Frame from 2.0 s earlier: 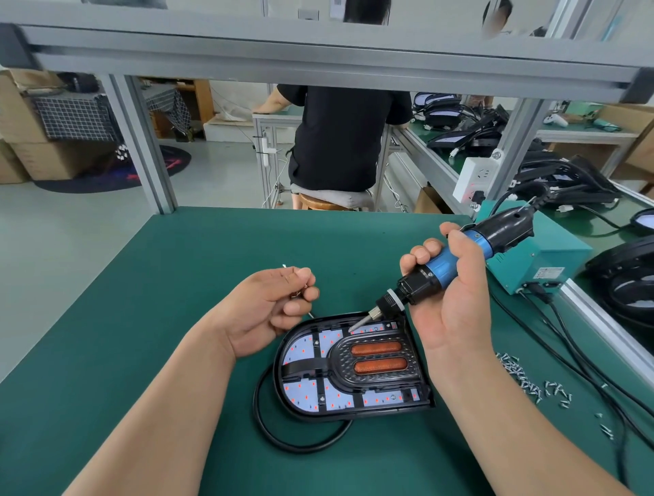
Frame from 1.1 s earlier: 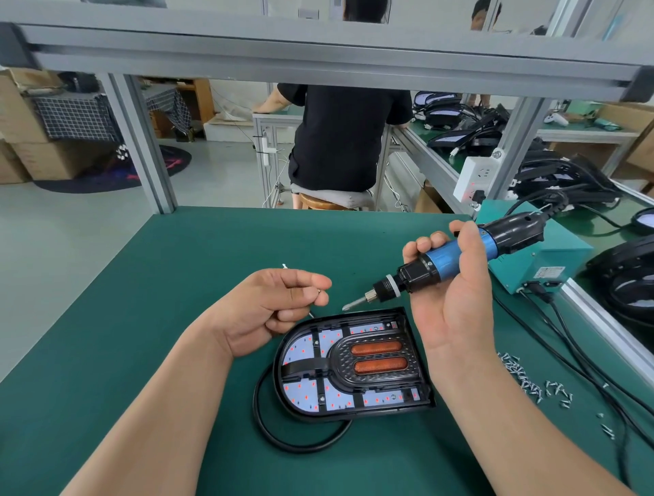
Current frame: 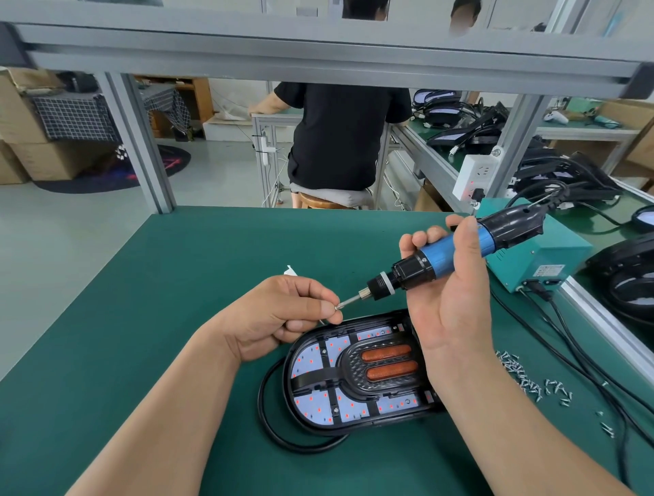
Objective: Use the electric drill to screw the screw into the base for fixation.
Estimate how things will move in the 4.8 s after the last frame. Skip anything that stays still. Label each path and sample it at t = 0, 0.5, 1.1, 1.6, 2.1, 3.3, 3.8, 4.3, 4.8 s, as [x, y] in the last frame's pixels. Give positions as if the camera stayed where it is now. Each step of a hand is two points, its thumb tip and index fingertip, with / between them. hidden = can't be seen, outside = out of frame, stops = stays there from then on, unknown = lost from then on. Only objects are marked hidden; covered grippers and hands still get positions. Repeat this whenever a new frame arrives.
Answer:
blue and black electric screwdriver: [450, 253] [446, 247] [448, 254] [464, 252] [499, 245] [500, 266] stops
black lamp with orange strips and cable: [362, 370] [362, 370] [362, 370] [362, 370] [357, 366] [349, 344] stops
small silver screw: [336, 309] [336, 307] [339, 300] [351, 294] [382, 282] [406, 357] [405, 359] stops
left hand: [329, 314]/[334, 310] [330, 314]/[333, 308] [330, 309]/[337, 300] [333, 313]/[332, 322] [330, 327]/[334, 323] [317, 311]/[319, 311] stops
right hand: [460, 221]/[446, 225] [458, 220]/[442, 218] [454, 224]/[446, 230] [477, 221]/[463, 226] [509, 210]/[499, 221] [489, 239]/[485, 230] [478, 244]/[476, 230] [462, 259]/[458, 232] [452, 265]/[460, 245]

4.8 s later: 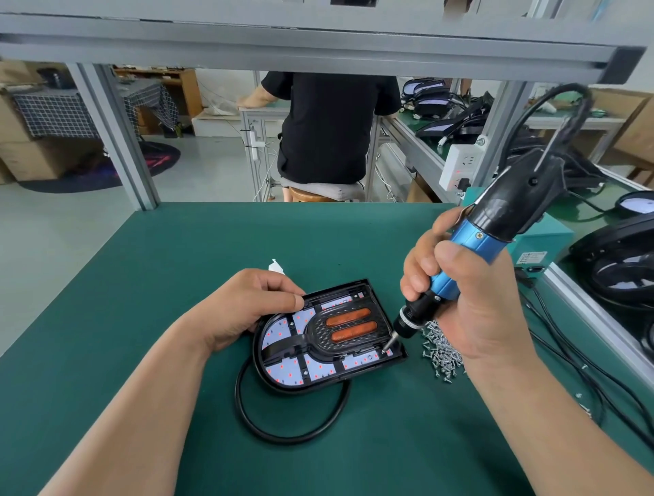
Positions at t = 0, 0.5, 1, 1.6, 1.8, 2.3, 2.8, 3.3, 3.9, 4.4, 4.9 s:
blue and black electric screwdriver: [473, 251] [475, 249] [534, 238] [544, 250] [507, 254] [483, 270] [472, 268] [463, 271] [473, 283] [490, 279] [490, 279]
left hand: [302, 306]/[302, 305] [303, 305]/[305, 306] [307, 291]/[302, 310] [291, 275]/[298, 296] [292, 276]/[299, 296] [299, 280]/[301, 299] [307, 290]/[307, 309] [302, 290]/[309, 305] [281, 270]/[291, 279] [283, 277]/[277, 289] [287, 286]/[299, 276]
right hand: [428, 254]/[436, 234] [451, 229]/[437, 209] [551, 194]/[515, 205] [516, 227]/[523, 231] [477, 248]/[491, 251] [463, 268]/[485, 272] [470, 275]/[480, 265] [475, 283]/[469, 263] [454, 270]/[456, 270] [402, 285]/[396, 268] [366, 309]/[359, 282]

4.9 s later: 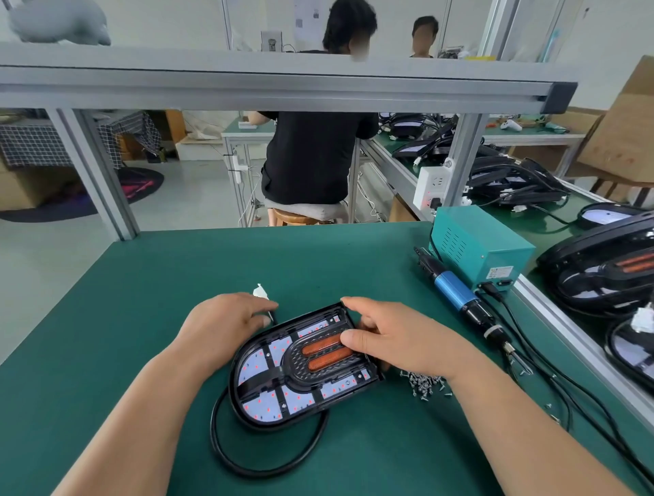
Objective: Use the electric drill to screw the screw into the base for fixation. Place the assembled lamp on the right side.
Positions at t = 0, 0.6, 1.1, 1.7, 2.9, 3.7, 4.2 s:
black lamp with orange strips and cable: [305, 364] [301, 338] [301, 343] [321, 329] [597, 215] outside outside
left hand: [266, 312]/[278, 302] [262, 286]/[260, 311] [279, 295]/[284, 309] [279, 290]/[289, 296] [272, 294]/[282, 301] [266, 294]/[278, 301] [266, 294]/[280, 302]
right hand: [342, 333]/[336, 305] [344, 336]/[336, 305] [338, 331]/[321, 316] [359, 312]/[344, 292] [639, 231]/[642, 220] outside outside

